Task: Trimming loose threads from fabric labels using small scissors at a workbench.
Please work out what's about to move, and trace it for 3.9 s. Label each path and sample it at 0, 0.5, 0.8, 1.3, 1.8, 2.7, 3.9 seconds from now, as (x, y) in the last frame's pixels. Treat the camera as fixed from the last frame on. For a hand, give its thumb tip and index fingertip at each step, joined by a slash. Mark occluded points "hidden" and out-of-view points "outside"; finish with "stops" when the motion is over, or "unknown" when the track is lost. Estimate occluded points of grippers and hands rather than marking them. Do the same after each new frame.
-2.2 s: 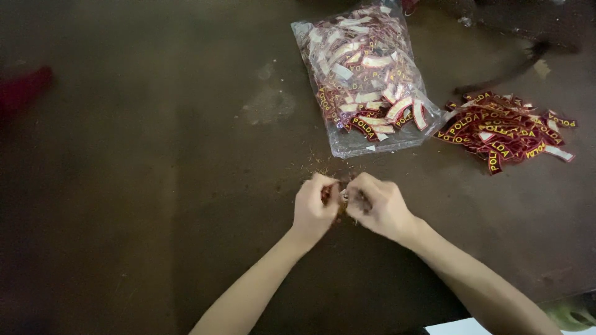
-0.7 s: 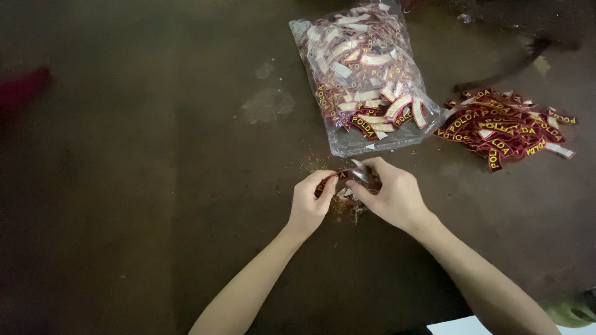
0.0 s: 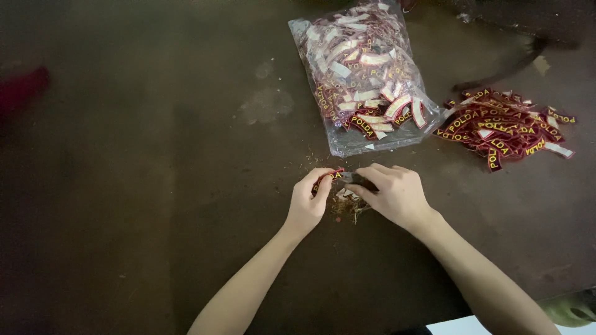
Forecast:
left hand: (328, 176)/(337, 176) (329, 180)/(338, 178) (332, 183)/(341, 182) (337, 187)/(342, 185) (330, 182)/(336, 178) (331, 180)/(337, 178) (325, 174)/(334, 176)

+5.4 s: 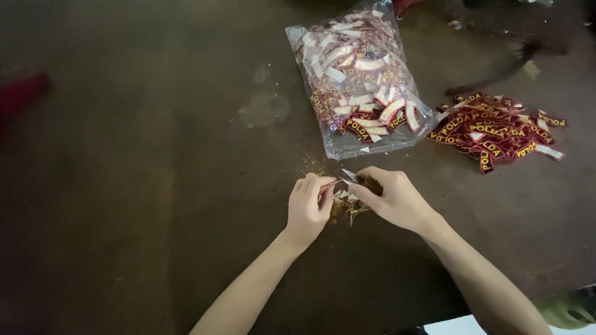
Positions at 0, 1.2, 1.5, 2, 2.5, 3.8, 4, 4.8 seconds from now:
small thread snips: (360, 181) (350, 186) (350, 186) (351, 185) (348, 186) (348, 187) (350, 185) (347, 189)
left hand: (330, 187)/(334, 183) (321, 177)/(329, 175) (323, 180)/(330, 176) (322, 177)/(325, 174) (324, 179)/(328, 178) (321, 176)/(328, 176) (323, 177)/(325, 175) (325, 179)/(329, 178)
right hand: (354, 187)/(353, 180) (344, 193)/(352, 180) (346, 194)/(354, 181) (344, 190)/(353, 179) (342, 190)/(351, 181) (346, 192)/(348, 186) (344, 193)/(349, 181) (339, 196)/(344, 193)

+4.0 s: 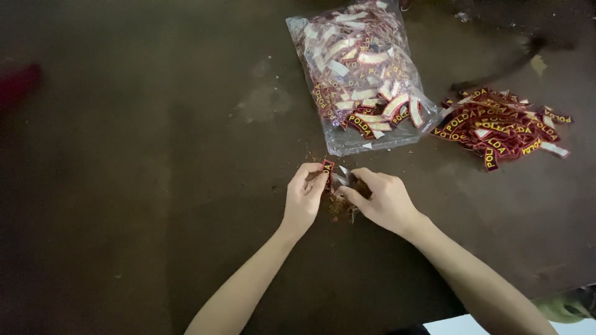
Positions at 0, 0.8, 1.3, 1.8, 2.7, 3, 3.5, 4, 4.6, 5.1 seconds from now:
small thread snips: (352, 181) (349, 186) (348, 186) (349, 186) (379, 163) (417, 143) (383, 168) (396, 150) (381, 170) (351, 184)
maroon POLDA fabric label: (327, 176) (329, 177) (330, 177) (330, 177) (340, 175) (315, 162) (336, 168) (350, 172) (343, 173) (342, 168)
left hand: (325, 174)/(327, 171) (327, 175)/(331, 174) (328, 174)/(332, 175) (327, 174)/(332, 174) (328, 177)/(335, 178) (303, 169)/(312, 165) (324, 175)/(333, 167) (330, 175)/(335, 176) (328, 175)/(333, 176) (322, 171)/(330, 172)
right hand: (346, 189)/(351, 178) (341, 192)/(346, 189) (343, 193)/(346, 188) (342, 193)/(346, 190) (360, 162)/(358, 180) (403, 135)/(389, 157) (366, 169)/(372, 155) (375, 148)/(375, 169) (365, 166)/(361, 170) (345, 189)/(350, 179)

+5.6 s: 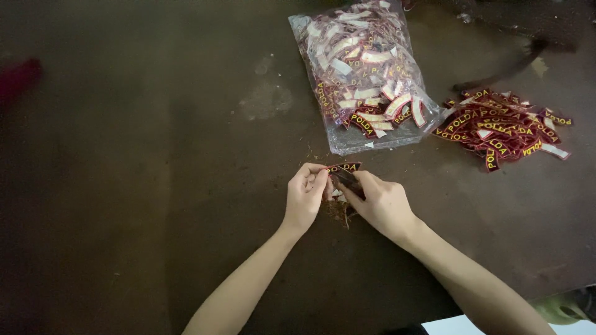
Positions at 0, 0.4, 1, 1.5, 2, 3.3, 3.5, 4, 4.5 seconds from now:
small thread snips: (349, 181) (350, 182) (350, 185) (351, 184) (350, 184) (351, 187) (350, 187) (374, 173) hidden
maroon POLDA fabric label: (343, 167) (343, 168) (345, 167) (343, 167) (344, 169) (345, 168) (345, 168) (345, 171) (538, 124)
right hand: (344, 189)/(352, 179) (343, 189)/(353, 179) (344, 187)/(349, 178) (345, 189)/(349, 180) (345, 187)/(350, 182) (343, 189)/(349, 185) (342, 190)/(349, 186) (354, 177)/(357, 163) (523, 112)/(551, 108)

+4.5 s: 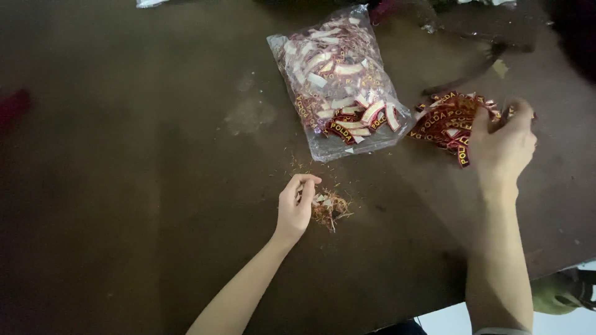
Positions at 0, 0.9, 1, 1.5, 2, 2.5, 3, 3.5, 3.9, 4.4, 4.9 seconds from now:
small thread snips: hidden hidden hidden (353, 174) (364, 167) (348, 179) (355, 173) (371, 161) hidden hidden hidden
maroon POLDA fabric label: hidden hidden hidden (335, 162) (331, 173) (328, 192) (330, 191) (333, 189) (415, 118) (467, 109) (467, 109)
left hand: (310, 181)/(320, 182) (309, 180)/(320, 183) (309, 181)/(320, 184) (316, 182)/(320, 187) (317, 185)/(320, 189) (320, 195)/(322, 198) (314, 192)/(317, 199) (316, 192)/(320, 197) (312, 183)/(317, 181) stops
right hand: (485, 109)/(509, 105) (337, 119)/(346, 112) (336, 118)/(344, 114) (342, 183)/(334, 170) (343, 173)/(341, 169) (330, 190)/(328, 194) (335, 184)/(330, 177) (353, 168)/(355, 157) (430, 126)/(428, 129) (382, 145)/(387, 132) (373, 139)/(381, 121)

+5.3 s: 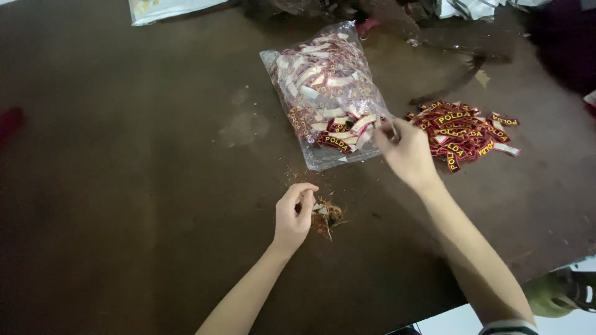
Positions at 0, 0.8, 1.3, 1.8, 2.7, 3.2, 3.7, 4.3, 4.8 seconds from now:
small thread snips: (395, 132) (356, 175) (356, 170) (333, 200) (334, 194) (330, 198) (331, 197) (339, 185) (348, 186)
maroon POLDA fabric label: (384, 124) (324, 186) (322, 184) (318, 191) (309, 182) (316, 183) (317, 183) (300, 178) (317, 188)
left hand: (309, 192)/(317, 191) (308, 193)/(316, 191) (308, 192)/(317, 191) (311, 194)/(315, 190) (297, 188)/(303, 187) (302, 190)/(306, 190) (304, 191)/(309, 191) (285, 186)/(293, 183) (304, 191)/(313, 189)
right hand: (373, 136)/(376, 138) (335, 182)/(334, 183) (335, 173)/(337, 185) (330, 197)/(325, 188) (326, 202)/(330, 190) (325, 203)/(330, 196) (326, 202)/(331, 193) (336, 193)/(339, 182) (332, 191)/(335, 181)

